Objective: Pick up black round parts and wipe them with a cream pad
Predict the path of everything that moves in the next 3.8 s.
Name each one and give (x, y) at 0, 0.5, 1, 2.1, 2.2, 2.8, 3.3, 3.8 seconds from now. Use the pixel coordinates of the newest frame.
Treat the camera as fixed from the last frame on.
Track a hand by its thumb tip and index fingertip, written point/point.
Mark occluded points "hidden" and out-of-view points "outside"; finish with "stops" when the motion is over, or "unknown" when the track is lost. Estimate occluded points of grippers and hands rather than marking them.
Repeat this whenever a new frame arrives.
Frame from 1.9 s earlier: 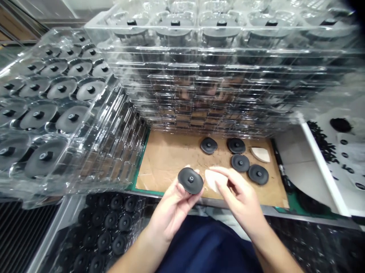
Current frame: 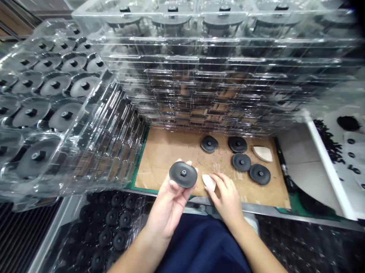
black round part: (183, 174) (185, 188) (183, 187) (185, 180) (184, 180) (187, 191) (193, 187) (190, 188)
cream wedge-shaped pad: (209, 182) (202, 200) (201, 196) (213, 177) (225, 177) (195, 188) (234, 181) (188, 212)
left hand: (176, 177)/(180, 161) (188, 198)/(180, 169) (182, 202)/(178, 169) (186, 184)/(179, 165) (185, 183)/(178, 164) (195, 193)/(189, 171) (197, 196)/(192, 168) (193, 203)/(194, 175)
right hand: (207, 187)/(208, 176) (203, 207)/(190, 198) (203, 204)/(189, 195) (214, 183)/(206, 174) (230, 172)/(214, 169) (197, 186)/(183, 182) (226, 181)/(223, 172) (198, 208)/(182, 203)

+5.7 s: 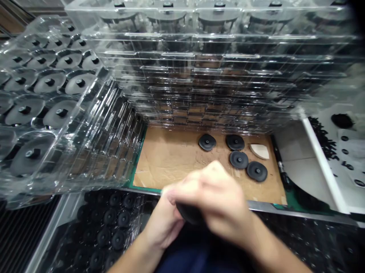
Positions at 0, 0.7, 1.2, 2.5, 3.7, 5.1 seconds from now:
black round part: hidden (184, 183) (190, 197) (190, 226) (186, 194) (192, 212)
cream wedge-shaped pad: hidden (179, 200) (203, 190) (170, 200) (196, 201) hidden
right hand: (191, 192)/(174, 196) (188, 201)/(174, 193) (210, 198)/(193, 194) (198, 206)/(176, 203) (207, 205)/(188, 203) (195, 195)/(176, 201)

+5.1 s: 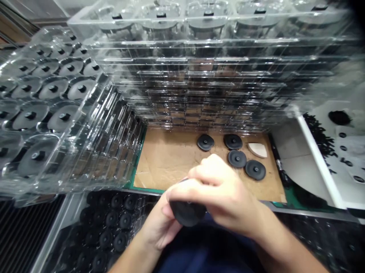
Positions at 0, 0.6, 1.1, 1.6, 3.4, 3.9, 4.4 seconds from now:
black round part: (188, 208) (192, 197) (195, 199) (194, 199) hidden (187, 188) (185, 181)
cream wedge-shaped pad: hidden (218, 199) (216, 205) (214, 207) hidden (211, 181) (175, 196)
right hand: (190, 190)/(172, 197) (214, 194)/(207, 190) (211, 198)/(204, 194) (210, 200)/(202, 195) (195, 195)/(175, 197) (208, 182)/(203, 176) (190, 198)/(175, 189)

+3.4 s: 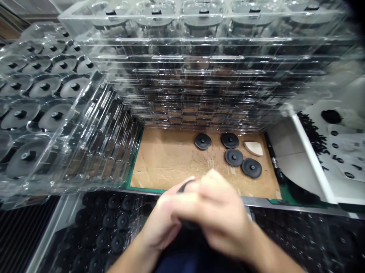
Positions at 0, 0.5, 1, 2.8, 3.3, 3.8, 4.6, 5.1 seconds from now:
black round part: hidden (182, 186) (181, 181) (185, 206) (178, 186) (178, 186) (167, 195) (162, 197)
cream wedge-shaped pad: hidden (209, 181) (173, 194) hidden (215, 176) (172, 204) (209, 189) (198, 177)
right hand: (192, 193)/(171, 196) (206, 181)/(200, 175) (187, 196)/(172, 188) (190, 186)/(170, 190) (210, 177)/(204, 166) (182, 207)/(165, 201) (208, 189)/(202, 183) (201, 172)/(195, 170)

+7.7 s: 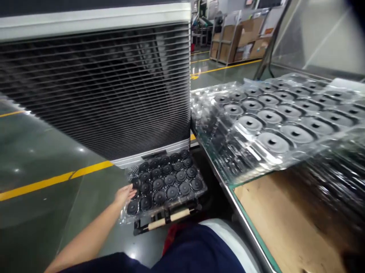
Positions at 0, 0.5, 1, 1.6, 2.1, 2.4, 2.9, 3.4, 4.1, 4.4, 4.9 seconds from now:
black round part: (136, 184) (128, 181) (136, 183) hidden hidden hidden hidden hidden hidden hidden hidden
black round part: hidden hidden (275, 247) (318, 245) (341, 238) outside outside (354, 259) (326, 244) (340, 253) outside
left hand: (135, 182)/(135, 182) (127, 173)/(127, 171) (225, 221)/(231, 217) (313, 237)/(313, 227) (341, 231)/(335, 229) outside/(359, 242) outside/(364, 253) unknown

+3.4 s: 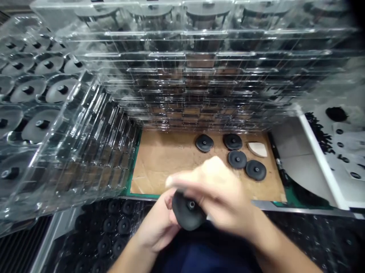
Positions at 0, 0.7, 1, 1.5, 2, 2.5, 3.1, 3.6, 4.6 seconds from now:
black round part: (180, 185) (175, 185) (178, 187) (181, 202) (194, 201) (192, 189) (181, 180) (185, 192) (186, 184)
cream wedge-shaped pad: (174, 184) (203, 175) (202, 190) (174, 187) (212, 209) (206, 214) (205, 178) (188, 199) (220, 210)
right hand: (196, 185)/(177, 183) (203, 183)/(198, 174) (200, 189)/(193, 186) (187, 205)/(172, 193) (212, 215)/(198, 211) (218, 200)/(204, 196) (206, 182)/(203, 173) (190, 207)/(179, 206) (217, 205)/(212, 203)

